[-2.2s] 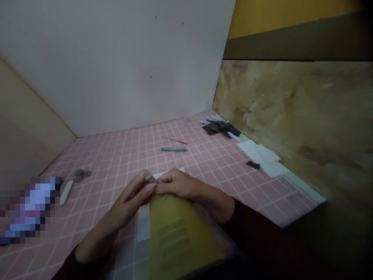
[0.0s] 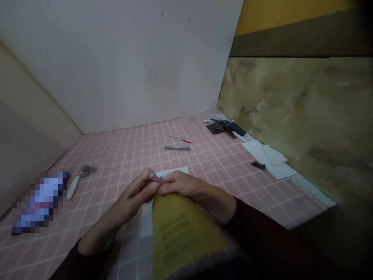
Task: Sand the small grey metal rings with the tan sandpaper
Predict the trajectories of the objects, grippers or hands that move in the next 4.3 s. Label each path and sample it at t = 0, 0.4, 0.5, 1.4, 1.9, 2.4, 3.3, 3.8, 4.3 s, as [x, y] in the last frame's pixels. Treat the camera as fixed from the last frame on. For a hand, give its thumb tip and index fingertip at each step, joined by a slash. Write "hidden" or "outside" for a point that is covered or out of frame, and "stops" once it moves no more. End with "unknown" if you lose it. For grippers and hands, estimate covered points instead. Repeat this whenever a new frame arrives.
tan sandpaper sheet: [181, 231] [183, 225] [179, 231] [179, 229] [179, 230] [179, 232] [177, 226] [183, 213] [180, 206]
left hand: [158, 183]/[157, 188] [157, 183]/[157, 186] [160, 182]/[156, 189] [160, 181]/[156, 189] [159, 181]/[156, 189] [158, 180]/[156, 185] [162, 178]/[156, 186] [158, 182]/[161, 176] [157, 182]/[158, 181]
right hand: [157, 194]/[161, 196] [155, 193]/[159, 197] [158, 191]/[165, 193] [158, 189]/[167, 191] [156, 191]/[166, 193] [154, 190]/[162, 193] [160, 186]/[162, 183] [158, 184]/[160, 180] [155, 181]/[159, 187]

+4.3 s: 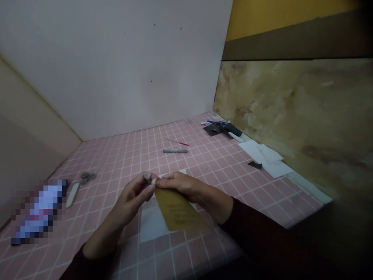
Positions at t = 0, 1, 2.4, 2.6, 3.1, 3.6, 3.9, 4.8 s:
tan sandpaper sheet: [178, 209] [179, 218] [180, 232] [182, 221] [178, 228] stops
left hand: [155, 185]/[157, 184] [156, 186]/[157, 185] [156, 187]/[155, 189] [158, 187]/[154, 191] [156, 188]/[153, 192] [156, 188]/[154, 192] [157, 188]/[154, 192] [158, 185]/[157, 190]
right hand: [153, 185]/[157, 191] [156, 189]/[159, 191] [157, 193]/[164, 196] [158, 191]/[166, 194] [156, 192]/[164, 194] [155, 193]/[164, 196] [156, 192]/[166, 195] [156, 191]/[166, 192]

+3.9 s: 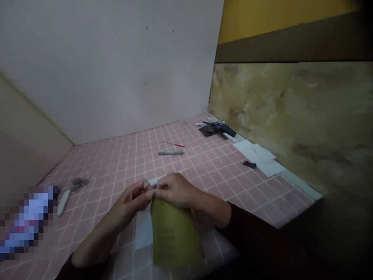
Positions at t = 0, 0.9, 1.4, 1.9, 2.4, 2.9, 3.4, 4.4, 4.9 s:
right hand: [151, 197]/[161, 199] [151, 195]/[161, 196] [151, 195]/[161, 196] [151, 199]/[159, 202] [149, 201]/[154, 206] [148, 200]/[155, 205] [150, 200]/[156, 205] [149, 198]/[163, 200] [151, 196]/[164, 199]

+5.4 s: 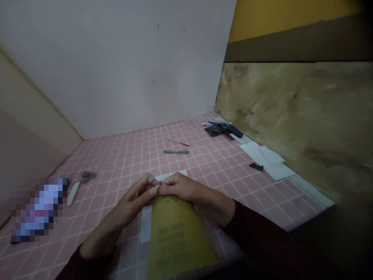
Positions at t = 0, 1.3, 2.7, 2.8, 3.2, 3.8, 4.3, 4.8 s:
tan sandpaper sheet: [178, 236] [183, 225] [188, 228] [187, 229] [178, 230] [180, 229] [184, 233] [185, 234]
left hand: [157, 189]/[156, 190] [158, 187]/[156, 189] [157, 181]/[156, 193] [157, 182]/[156, 194] [161, 183]/[157, 194] [160, 182]/[160, 189] [157, 187]/[161, 184] [158, 188]/[160, 188]
right hand: [156, 194]/[165, 199] [157, 192]/[162, 200] [166, 188]/[178, 191] [165, 189]/[177, 192] [163, 188]/[165, 189] [162, 188]/[165, 186] [159, 193]/[169, 192] [158, 193]/[168, 193]

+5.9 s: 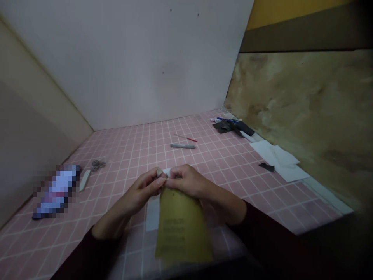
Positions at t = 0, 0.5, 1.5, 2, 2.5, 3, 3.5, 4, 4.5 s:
tan sandpaper sheet: [182, 226] [185, 222] [184, 218] [182, 225] [183, 229] [190, 222] [188, 224] [180, 226] [183, 222]

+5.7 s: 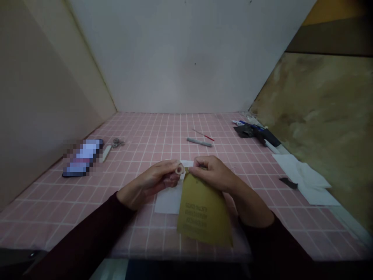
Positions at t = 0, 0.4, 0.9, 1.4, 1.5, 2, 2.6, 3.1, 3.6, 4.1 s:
tan sandpaper sheet: [203, 210] [203, 211] [197, 213] [195, 214] [199, 214] [202, 213] [192, 213] [190, 202] [191, 207] [193, 211]
left hand: [182, 163]/[178, 173] [179, 163]/[180, 172] [183, 163]/[181, 173] [183, 166]/[185, 165] [185, 170]/[188, 167] [183, 169]/[183, 169] [182, 168]/[179, 172] unknown
right hand: [188, 170]/[199, 175] [188, 170]/[198, 175] [184, 171]/[191, 174] [183, 170]/[187, 170] [184, 170]/[187, 169] [181, 172]/[184, 175] [178, 172]/[182, 178] [175, 177]/[185, 176] [176, 178]/[186, 175] [180, 172]/[189, 176]

